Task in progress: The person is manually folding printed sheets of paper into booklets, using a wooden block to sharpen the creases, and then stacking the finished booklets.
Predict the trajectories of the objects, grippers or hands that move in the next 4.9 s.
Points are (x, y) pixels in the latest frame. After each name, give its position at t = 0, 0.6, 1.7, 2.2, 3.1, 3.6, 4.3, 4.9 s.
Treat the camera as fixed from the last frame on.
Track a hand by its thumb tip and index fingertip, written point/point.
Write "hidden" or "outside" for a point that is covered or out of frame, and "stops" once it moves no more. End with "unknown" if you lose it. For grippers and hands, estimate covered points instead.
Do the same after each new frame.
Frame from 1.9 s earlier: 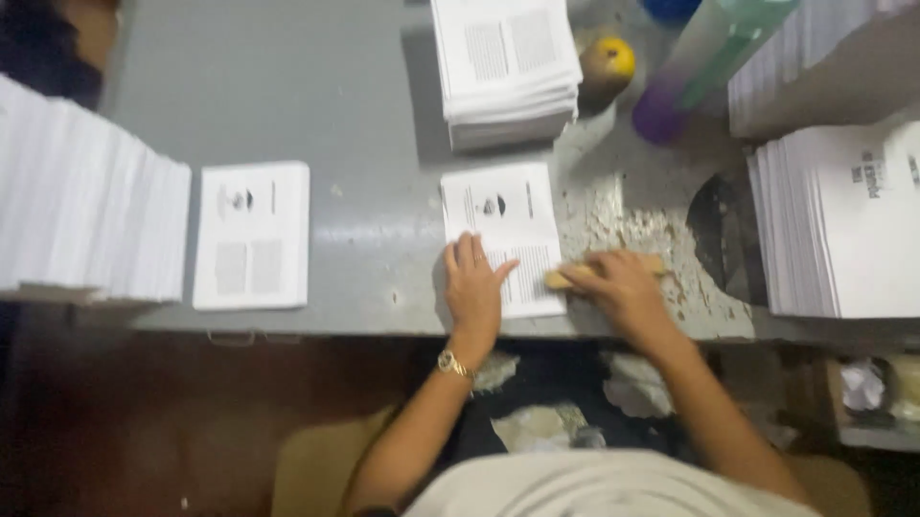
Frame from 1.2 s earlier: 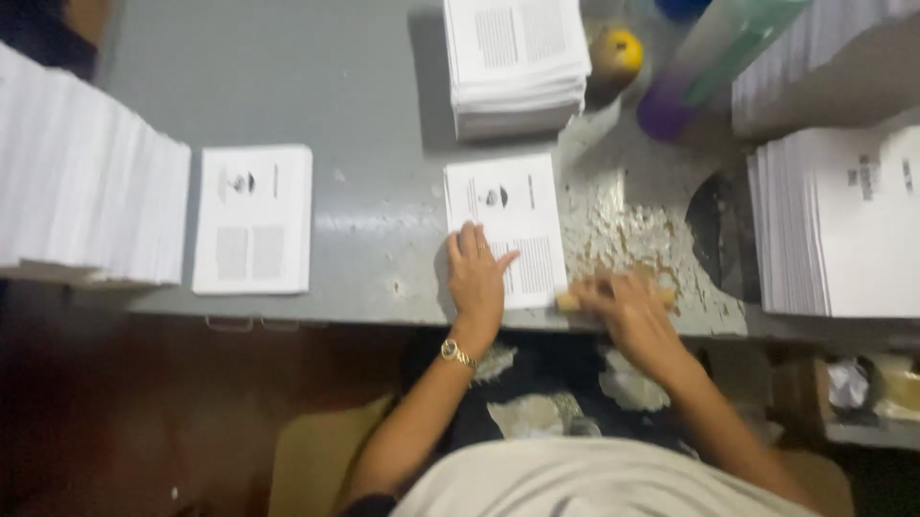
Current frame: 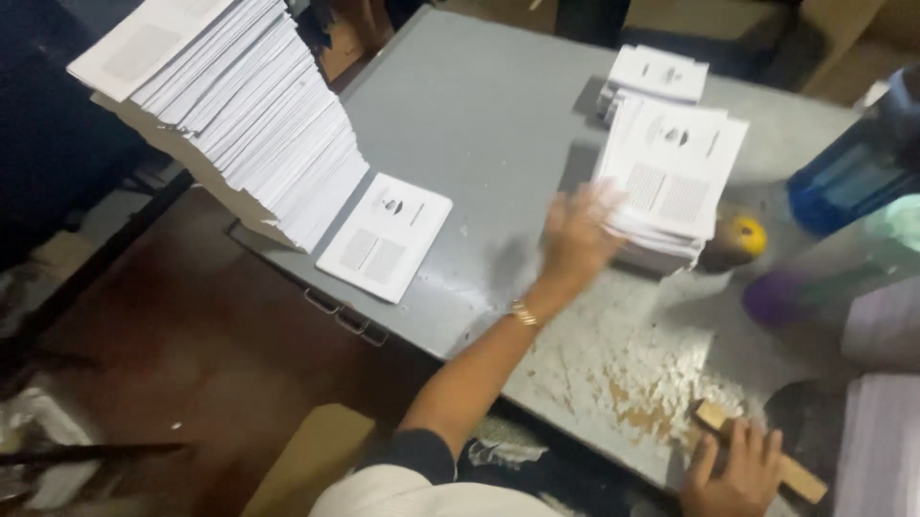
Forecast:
folded printed sheet: (384, 237) (380, 234) (518, 377) (542, 380) (538, 378) (555, 395) (557, 388) (573, 405)
left hand: (620, 243)/(611, 198) (390, 273)/(386, 239) (511, 345)/(490, 294) (559, 376)/(572, 346) (494, 382)/(490, 380) (512, 389)/(520, 368) (523, 384)/(517, 368) (522, 389)/(512, 372)
right hand: (710, 437)/(733, 422) (686, 428)/(738, 408) (516, 465)/(549, 405) (568, 451)/(591, 413) (570, 435)/(589, 402) (579, 444)/(592, 415) (617, 426)/(639, 396) (613, 442)/(632, 421)

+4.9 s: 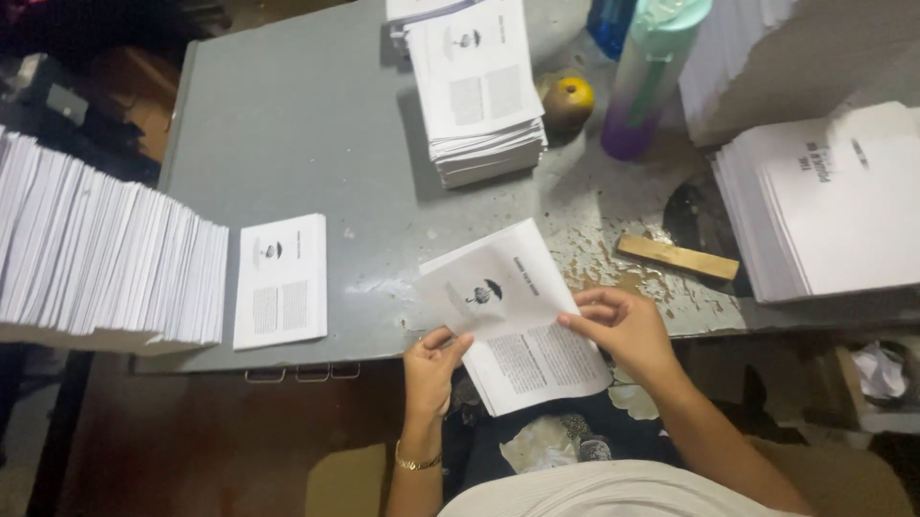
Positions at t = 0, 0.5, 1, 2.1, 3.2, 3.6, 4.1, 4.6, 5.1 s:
folded printed sheet: (515, 319) (512, 340) (511, 341) (498, 271) (500, 272) (494, 265) stops
left hand: (475, 332)/(462, 324) (469, 348)/(463, 329) (466, 348)/(460, 335) (462, 286)/(445, 273) (460, 282)/(446, 273) (456, 273)/(436, 255) (454, 276)/(420, 251) (471, 276)/(475, 271) (484, 272)/(479, 254)
right hand: (561, 327)/(569, 299) (574, 342)/(570, 336) (575, 349)/(572, 344) (550, 260)/(551, 251) stops

